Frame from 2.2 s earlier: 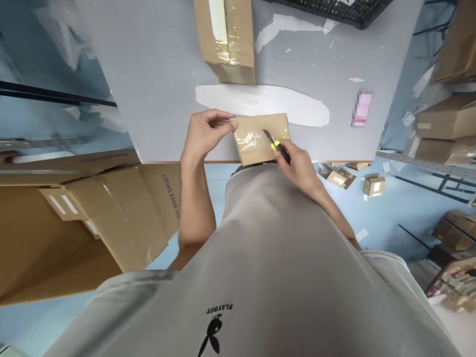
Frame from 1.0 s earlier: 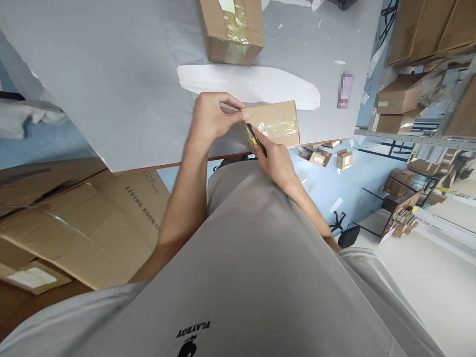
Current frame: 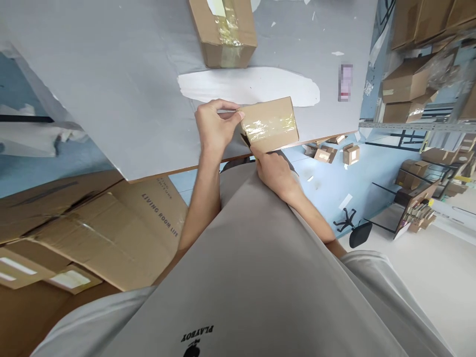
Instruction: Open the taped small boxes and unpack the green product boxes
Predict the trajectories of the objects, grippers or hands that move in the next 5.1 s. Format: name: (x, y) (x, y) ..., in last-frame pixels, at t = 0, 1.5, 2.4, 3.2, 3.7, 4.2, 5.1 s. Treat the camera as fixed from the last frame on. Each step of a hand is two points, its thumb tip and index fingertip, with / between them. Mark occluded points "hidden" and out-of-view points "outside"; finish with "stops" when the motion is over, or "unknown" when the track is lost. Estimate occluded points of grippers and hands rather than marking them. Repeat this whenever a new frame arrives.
small taped cardboard box: (269, 125) (265, 124) (268, 123) (240, 134) (230, 122) (229, 120) (232, 123)
black and yellow utility knife: (248, 144) (295, 129) (297, 137) (281, 121) (279, 116) (279, 105) (217, 125)
left hand: (251, 103)/(241, 115) (293, 126)/(291, 116) (289, 125)/(289, 115) (225, 138)/(198, 133) (188, 128)/(178, 121) (187, 123)/(184, 108) (204, 133)/(198, 112)
right hand: (262, 159)/(250, 149) (296, 136)/(290, 115) (303, 150)/(298, 132) (272, 113)/(276, 117) (272, 108)/(271, 112) (271, 105)/(271, 113) (212, 128)/(222, 127)

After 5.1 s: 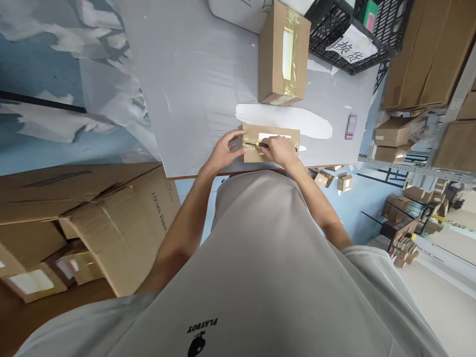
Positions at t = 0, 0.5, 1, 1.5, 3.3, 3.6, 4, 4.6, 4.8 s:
small taped cardboard box: (270, 145) (270, 145) (271, 143) (267, 144) (285, 141) (285, 144) (289, 143) stops
black and yellow utility knife: (260, 145) (269, 146) (294, 147) (313, 148) (308, 134) (310, 139) (290, 154) (279, 155) (276, 154)

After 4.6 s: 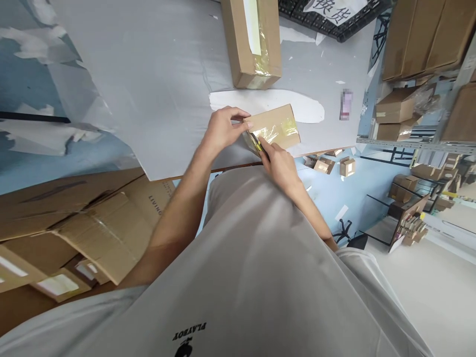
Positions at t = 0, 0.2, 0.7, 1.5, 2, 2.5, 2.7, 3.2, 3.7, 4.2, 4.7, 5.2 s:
black and yellow utility knife: (260, 146) (257, 144) (256, 149) (260, 152) hidden hidden hidden hidden (256, 156) (259, 153) (255, 150) (255, 152)
left hand: (251, 127)/(249, 119) (250, 125)/(249, 118) (251, 127)/(248, 122) (252, 122)/(244, 120) (254, 121)/(244, 119) (254, 121)/(243, 120) (258, 120)/(243, 119) (260, 123)/(244, 120) (256, 120)/(245, 119) (257, 121)/(246, 117) (254, 118)/(246, 117) (254, 122)/(247, 122)
right hand: (259, 152)/(256, 136) (261, 150)/(255, 136) (267, 161)/(259, 146) (268, 159)/(255, 142) (267, 156)/(255, 144) (270, 164)/(257, 150) (273, 157)/(260, 144) (259, 161)/(255, 151) (267, 162)/(255, 151) (269, 158)/(260, 148) (264, 155)/(256, 150) (265, 164)/(259, 161)

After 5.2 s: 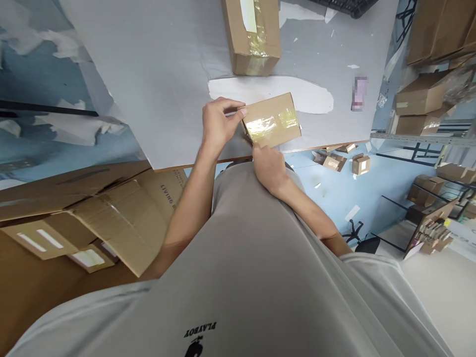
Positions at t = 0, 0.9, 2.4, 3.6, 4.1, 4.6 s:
small taped cardboard box: (271, 121) (271, 117) (286, 121) (248, 126) (251, 122) (256, 118)
black and yellow utility knife: (250, 142) (301, 127) (297, 129) (315, 122) stops
left hand: (250, 109)/(244, 109) (299, 123)/(296, 110) (294, 127)/(290, 113) (236, 133)/(206, 119) (210, 132)/(198, 120) unknown
right hand: (260, 155)/(256, 152) (300, 128)/(299, 126) (303, 136)/(294, 139) (283, 118)/(277, 125) (283, 105)/(275, 112) (289, 110)/(283, 111)

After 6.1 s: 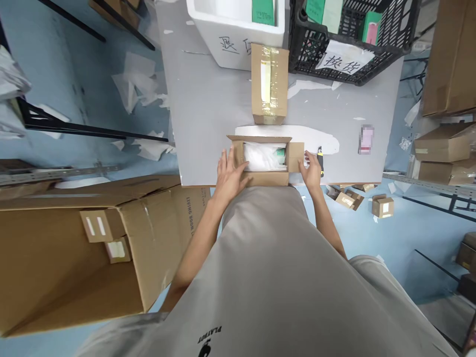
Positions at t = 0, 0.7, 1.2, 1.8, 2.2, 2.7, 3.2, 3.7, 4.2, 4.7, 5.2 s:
white foam wrapping sheet: (262, 157) (263, 156) (260, 156) (261, 156) (240, 154) (165, 115) (220, 138) (216, 134) stops
green product box: (277, 156) (277, 156) (277, 156) (277, 156) (277, 156) (277, 156) (274, 157) (272, 158) (260, 157) (263, 158) (259, 151)
left hand: (252, 178)/(249, 164) (258, 166)/(259, 154) (252, 162)/(254, 162) (253, 163)/(260, 156) (234, 155)/(235, 143) (174, 143)/(162, 127) (219, 157)/(214, 145) (262, 165)/(269, 156) (263, 165)/(263, 167) (257, 164)/(262, 151) (252, 165)/(249, 146)
right hand: (300, 159)/(301, 151) (291, 162)/(285, 157) (273, 166)/(273, 153) (266, 163)/(263, 160) (244, 156)/(238, 148) (173, 135)/(167, 130) (226, 143)/(222, 130) (274, 164)/(274, 154) (276, 154)/(271, 151) (274, 155)/(268, 150) (271, 152)/(275, 138)

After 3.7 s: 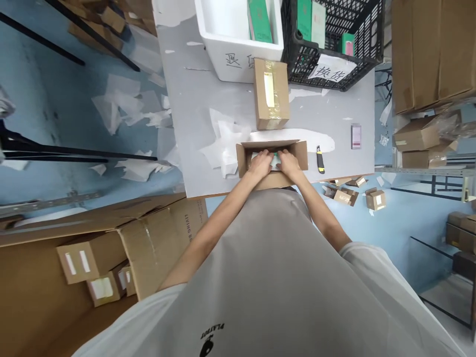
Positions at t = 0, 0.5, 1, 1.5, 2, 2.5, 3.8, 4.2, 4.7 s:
green product box: (274, 161) (262, 162) (264, 162) (263, 154) (268, 149) (264, 154) (271, 145) stops
left hand: (269, 166)/(274, 158) (269, 166)/(268, 169) (263, 167)/(266, 154) (262, 166)/(257, 148) (273, 164)/(261, 147) (265, 170)/(262, 155) (276, 178)/(262, 165) (281, 174)/(264, 162) (279, 175)/(267, 161)
right hand: (280, 164)/(278, 155) (280, 154)/(274, 154) (279, 156)/(271, 153) (281, 150)/(281, 138) (272, 143)/(274, 126) (265, 134)/(259, 125) (281, 129)/(277, 111) (282, 129)/(283, 106) (290, 126)/(279, 105)

